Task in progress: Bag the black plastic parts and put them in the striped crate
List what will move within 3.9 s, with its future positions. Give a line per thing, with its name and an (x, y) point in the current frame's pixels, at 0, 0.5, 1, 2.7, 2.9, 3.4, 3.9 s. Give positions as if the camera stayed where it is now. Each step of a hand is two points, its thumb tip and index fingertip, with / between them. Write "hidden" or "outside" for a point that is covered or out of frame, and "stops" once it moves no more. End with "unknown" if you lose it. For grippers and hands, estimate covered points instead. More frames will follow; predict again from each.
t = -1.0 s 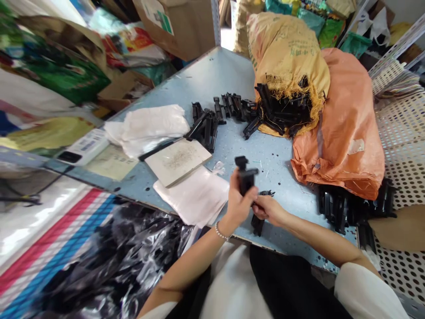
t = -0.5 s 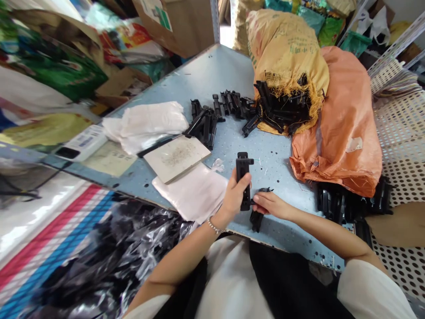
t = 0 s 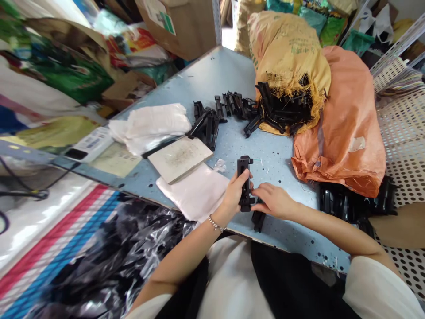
pair of black plastic parts: (244, 183) (248, 190) (276, 219) stops
pair of black plastic parts: hidden hidden (246, 146) (264, 187) stops
pair of black plastic parts: hidden hidden (209, 126) (213, 134) (220, 166) (239, 185) (244, 190)
left hand: (249, 170)/(250, 175) (251, 181)/(250, 181) (236, 163)/(240, 164) (232, 173)/(227, 167) (220, 158)/(228, 159) (241, 172)/(246, 177) (246, 178)/(244, 173)
right hand: (250, 204)/(252, 204) (247, 161)/(247, 160) (242, 160)/(240, 151) (216, 143)/(218, 145) (229, 176)/(233, 175) (250, 180)/(250, 185) (241, 197)/(249, 208)

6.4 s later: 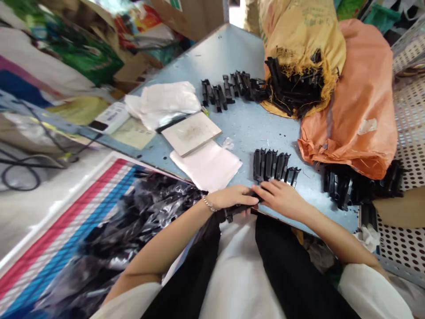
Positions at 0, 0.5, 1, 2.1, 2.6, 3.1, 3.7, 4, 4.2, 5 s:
pair of black plastic parts: (270, 164) (270, 164) (270, 164) (270, 164) (270, 164) (270, 164) (267, 171) (261, 172) (246, 169) (227, 177)
pair of black plastic parts: (259, 165) (259, 165) (259, 165) (254, 168) (245, 165) (219, 178) (121, 258) hidden hidden hidden
pair of black plastic parts: (240, 204) (249, 173) (234, 179) (129, 267) hidden hidden hidden hidden hidden hidden
clear plastic bag: (209, 167) (209, 169) (208, 168) (131, 268) hidden hidden hidden hidden hidden hidden
clear plastic bag: hidden hidden hidden (210, 166) (213, 167) (212, 168) (142, 252) hidden hidden hidden
left hand: (253, 196)/(252, 198) (217, 167)/(216, 170) (203, 167)/(212, 160) (149, 238)/(147, 241) (221, 166)/(219, 169) (206, 168)/(218, 158) (160, 238)/(161, 240) (166, 214)/(170, 219) (213, 180)/(215, 179) (207, 166)/(218, 157)
right hand: (265, 198)/(258, 184) (254, 181)/(251, 181) (235, 187)/(232, 189) (259, 157)/(252, 158) (254, 172)/(252, 170) (230, 183)/(226, 186) (268, 162)/(256, 158) (267, 162)/(261, 160) (258, 168)/(256, 165) (230, 186)/(227, 189)

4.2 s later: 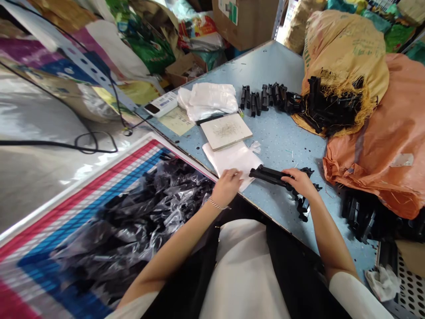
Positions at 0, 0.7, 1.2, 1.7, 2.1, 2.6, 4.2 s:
pair of black plastic parts: (304, 175) (304, 175) (304, 175) (287, 182) (274, 174) (257, 176) (159, 238)
pair of black plastic parts: (270, 175) (253, 179) (211, 194) (166, 227) hidden hidden hidden
clear plastic bag: (234, 164) (239, 167) (204, 182) (165, 224) hidden hidden hidden
clear plastic bag: hidden hidden (235, 166) (235, 166) (237, 164) (239, 166) (157, 236)
left hand: (237, 179)/(238, 178) (236, 164)/(247, 158) (218, 206)/(223, 198) (179, 202)/(181, 205) (248, 169)/(247, 170) (239, 167)/(249, 160) (172, 210)/(173, 213)
right hand: (282, 177)/(279, 174) (251, 188)/(248, 190) (265, 192)/(258, 184) (297, 176)/(291, 171) (277, 185)/(274, 183) (256, 185)/(252, 187) (309, 194)/(301, 189)

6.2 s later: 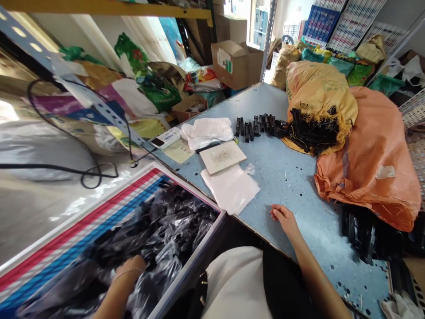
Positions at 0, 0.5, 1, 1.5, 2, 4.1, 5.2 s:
pair of black plastic parts: (243, 129) (247, 126) (276, 159) (286, 172) (307, 205) stops
pair of black plastic parts: hidden hidden hidden (315, 178) (315, 178) (284, 190) (292, 202)
pair of black plastic parts: hidden hidden (277, 148) (277, 148) (277, 148) (277, 148) (266, 178)

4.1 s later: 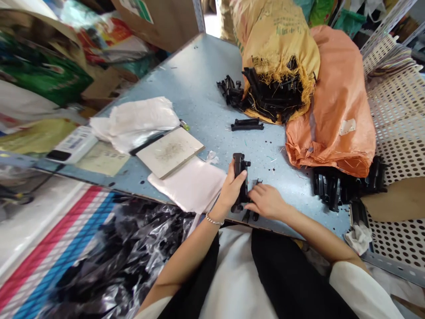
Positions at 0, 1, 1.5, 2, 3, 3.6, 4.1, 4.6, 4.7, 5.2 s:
pair of black plastic parts: (240, 181) (244, 197) stops
pair of black plastic parts: (247, 125) (235, 160) (238, 167) (228, 175) (251, 193) stops
pair of black plastic parts: hidden hidden hidden hidden (231, 151) (233, 164) (226, 176) (237, 191) stops
pair of black plastic parts: hidden hidden hidden hidden (271, 122) (271, 122) (271, 122) (268, 128) (269, 128) (245, 166)
left hand: (246, 173)/(239, 160) (235, 153)/(230, 146) (240, 168)/(234, 154) (227, 170)/(230, 162) (236, 154)/(230, 145) (241, 168)/(234, 150) (229, 169)/(230, 168) (235, 177)/(233, 167) (234, 169)/(232, 158) (235, 161)/(243, 161)
right hand: (245, 198)/(252, 199) (238, 163)/(242, 162) (245, 148)/(247, 163) (237, 179)/(242, 184) (250, 174)/(252, 178) (247, 156)/(248, 165) (239, 183)/(244, 184) (264, 125)/(261, 125) (266, 127)/(260, 126) (256, 161)/(244, 144)

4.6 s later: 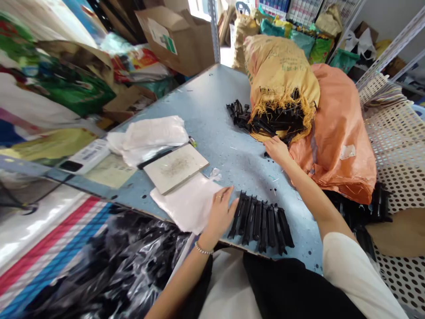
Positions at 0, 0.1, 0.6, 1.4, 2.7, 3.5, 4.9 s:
pair of black plastic parts: (240, 215) (240, 215) (240, 215) (240, 215) (240, 215) (240, 215) (245, 204)
pair of black plastic parts: (271, 149) (272, 148) (248, 189) (238, 201) (238, 218) (219, 216) hidden
left hand: (237, 197)/(235, 185) (236, 189)/(235, 177) (239, 183)/(247, 181) (235, 191)/(237, 180) (201, 203)/(203, 207) (193, 204)/(203, 199) unknown
right hand: (268, 145)/(265, 145) (269, 147)/(264, 146) (260, 184)/(248, 166) (236, 232)/(246, 223) (244, 227)/(239, 227) (231, 217)/(215, 231) (254, 210)/(259, 207)

